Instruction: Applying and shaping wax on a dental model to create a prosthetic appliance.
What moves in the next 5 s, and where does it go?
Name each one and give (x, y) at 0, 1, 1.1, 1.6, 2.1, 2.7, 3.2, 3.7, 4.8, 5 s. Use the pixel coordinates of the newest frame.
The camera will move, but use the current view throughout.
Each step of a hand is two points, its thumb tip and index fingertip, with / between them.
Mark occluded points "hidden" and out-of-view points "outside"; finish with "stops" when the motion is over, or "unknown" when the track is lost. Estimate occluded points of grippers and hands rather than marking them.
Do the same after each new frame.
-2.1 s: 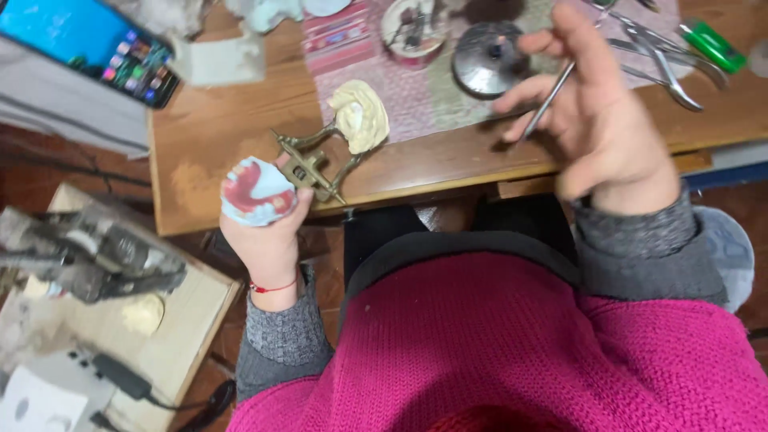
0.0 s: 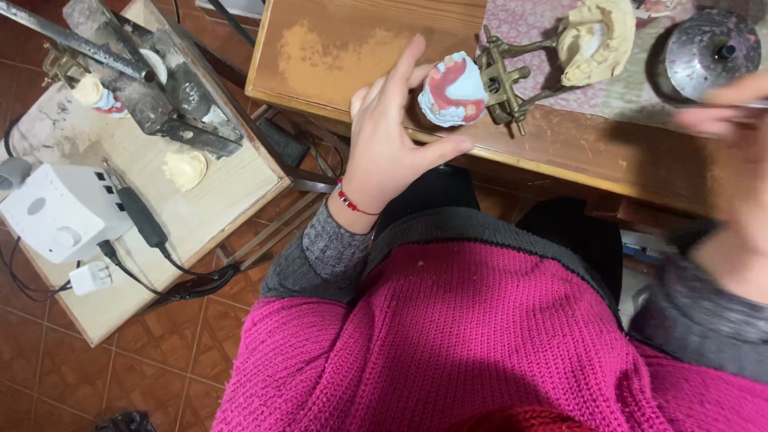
blue dental model with pink wax on brass articulator: (452, 90) (435, 98) (434, 97) (429, 103) (423, 102) (429, 89) (445, 81) (454, 66) (449, 52) (449, 51)
long double-ended steel spatula: hidden (506, 39) (503, 38) (473, 37) (468, 40) (559, 106) (604, 65) (593, 97) (588, 108) (589, 108)
small ivory artificial tooth: (470, 109) (452, 116) (451, 116) (445, 122) (442, 121) (451, 108) hidden hidden hidden hidden
left hand: (469, 145)/(415, 38) (471, 137)/(434, 72) (471, 135)/(435, 73) (465, 135)/(433, 78) (462, 133)/(430, 77) (471, 115)/(431, 65) (495, 116)/(428, 40) (484, 104)/(470, 89) (468, 97)/(463, 79) (467, 96)/(464, 79)

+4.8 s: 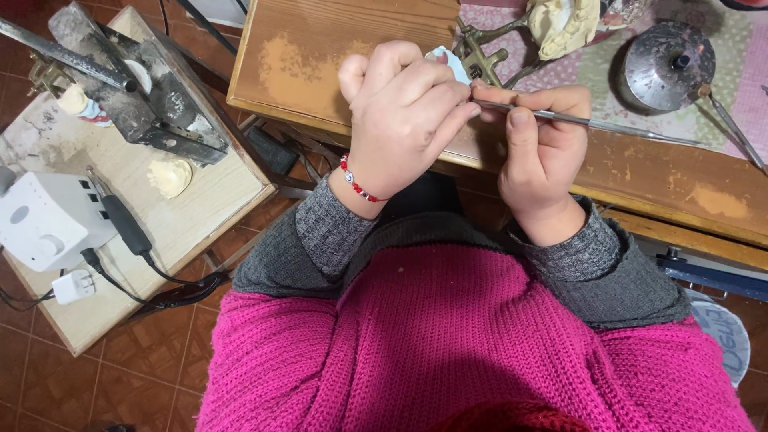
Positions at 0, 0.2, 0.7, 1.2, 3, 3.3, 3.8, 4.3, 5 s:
blue dental model with pink wax on brass articulator: (448, 65) (447, 64) (448, 65) (445, 92) (445, 92) (445, 92) (445, 92) (445, 92) (450, 104)
long double-ended steel spatula: (582, 121) (583, 121) (590, 117) (627, 110) hidden outside outside outside hidden
dark-tipped metal wax carver: (734, 130) (734, 130) (734, 130) (734, 130) (734, 130) (734, 130) (728, 137) (754, 154) (749, 146)
left hand: (467, 108)/(463, 90) (466, 107)/(464, 90) (476, 108)/(473, 88) (358, 40)/(342, 54) (409, 128)/(393, 75) (398, 127)/(388, 88) (386, 112)/(386, 88) (382, 101)/(369, 101) (467, 149)/(436, 39)
right hand: (520, 110)/(527, 106) (518, 110)/(526, 104) (523, 104)/(531, 99) (562, 113)/(557, 109) unknown

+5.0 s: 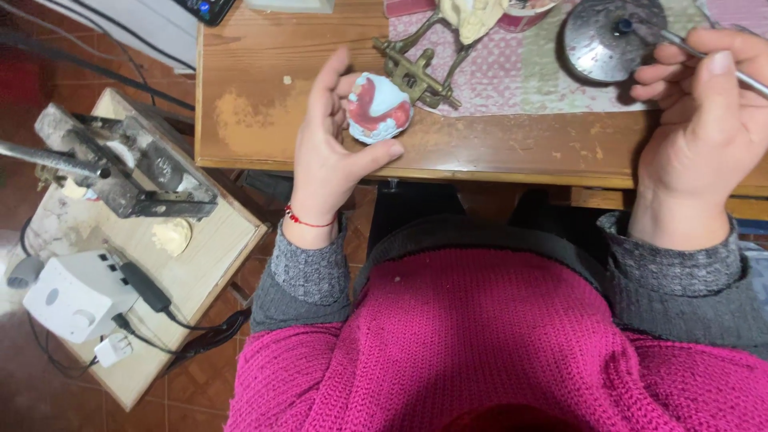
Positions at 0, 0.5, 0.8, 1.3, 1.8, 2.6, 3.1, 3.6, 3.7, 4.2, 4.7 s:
dark-tipped metal wax carver: (720, 66) (610, 133) (478, 148) (475, 153) (478, 153) (454, 178) (499, 159) (445, 131) (445, 130) outside (665, 131)
left hand: (402, 150)/(340, 53) (400, 141)/(366, 68) (397, 138)/(374, 74) (400, 141)/(382, 80) (402, 138)/(385, 89) (403, 138)/(384, 90) (400, 140)/(386, 94) (396, 138)/(380, 92) (396, 139)/(381, 92) (404, 135)/(390, 96) (397, 141)/(380, 98)
right hand: (717, 70)/(693, 64) (581, 114)/(578, 91) (426, 136)/(457, 131) (420, 137)/(449, 139) (422, 134)/(448, 136) (403, 141)/(432, 153) (445, 119)/(464, 109) (402, 106)/(412, 99) (410, 103)/(422, 105) outside (588, 74)/(552, 48)

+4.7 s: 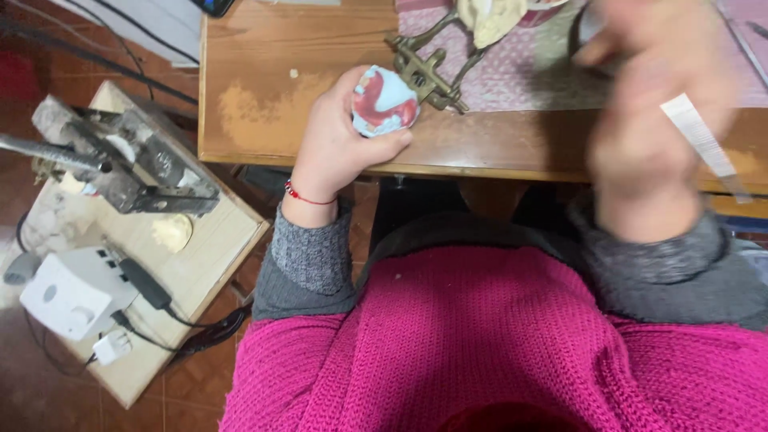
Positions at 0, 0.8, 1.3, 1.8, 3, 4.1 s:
dark-tipped metal wax carver: (694, 130) (493, 156) (488, 148) (495, 148) (469, 169) (458, 138)
right hand: (616, 69)/(577, 41) (429, 141)/(456, 139) (432, 136)/(461, 133) (431, 136)/(462, 134) (417, 137)/(443, 144) (417, 106)/(428, 99)

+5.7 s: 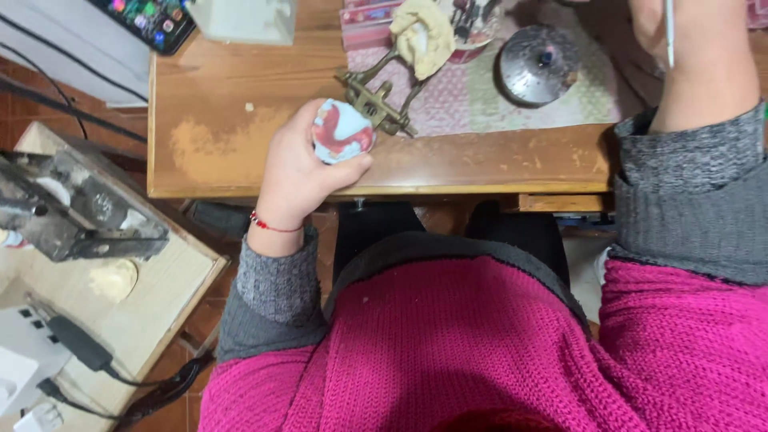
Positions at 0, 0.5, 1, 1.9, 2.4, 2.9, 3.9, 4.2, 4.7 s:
blue dental model with pink wax on brass articulator: (342, 131) (339, 131) (340, 140) (336, 143) (358, 116) (366, 134) (380, 133) stops
dark-tipped metal wax carver: hidden hidden hidden (613, 89) (623, 103) stops
translucent plastic alcohol torch bottle: hidden hidden hidden hidden outside (666, 125) (457, 163) stops
left hand: (368, 160)/(348, 123) (366, 158)/(347, 126) (363, 180)/(348, 126) (364, 179)/(355, 136) (396, 149)/(370, 91) (401, 163)/(369, 99) (413, 165)/(379, 96) (413, 164)/(380, 100) (414, 166)/(381, 93)

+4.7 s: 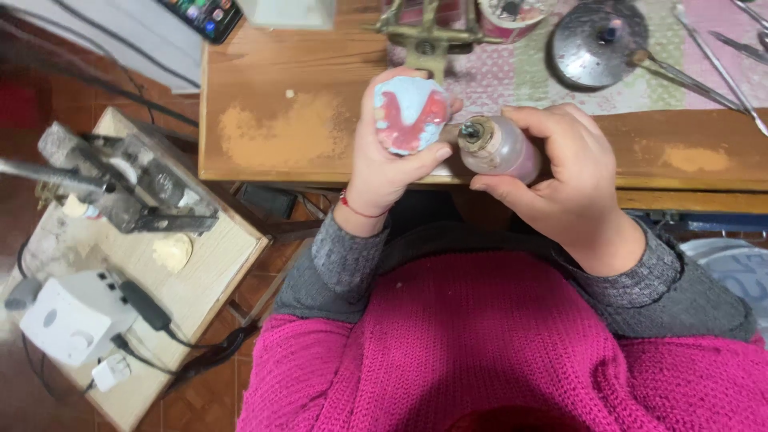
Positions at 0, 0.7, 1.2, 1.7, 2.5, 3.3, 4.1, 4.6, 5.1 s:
blue dental model with pink wax on brass articulator: (409, 114) (400, 103) (397, 103) (401, 117) (401, 114) (421, 120) (421, 123) (416, 127) (418, 129)
translucent plastic alcohol torch bottle: (498, 148) outside outside hidden hidden hidden hidden hidden hidden
flat steel scalpel: (744, 48) (744, 48) (744, 48) (737, 46) (744, 23) (468, 118) (467, 123) (459, 128) (460, 134)
left hand: (448, 150)/(416, 73) (444, 137)/(411, 71) (439, 134)/(404, 72) (439, 145)/(402, 76) (447, 148)/(407, 74) (455, 154)/(416, 84) (461, 144)/(416, 87) (458, 146)/(410, 90) (460, 151)/(414, 94)
right hand: (476, 176)/(511, 119) outside outside (765, 64)/(750, 56) (764, 47)/outside (452, 153)/(493, 133) (457, 140)/(500, 133) (453, 148)/(493, 148) (457, 152)/(497, 151)

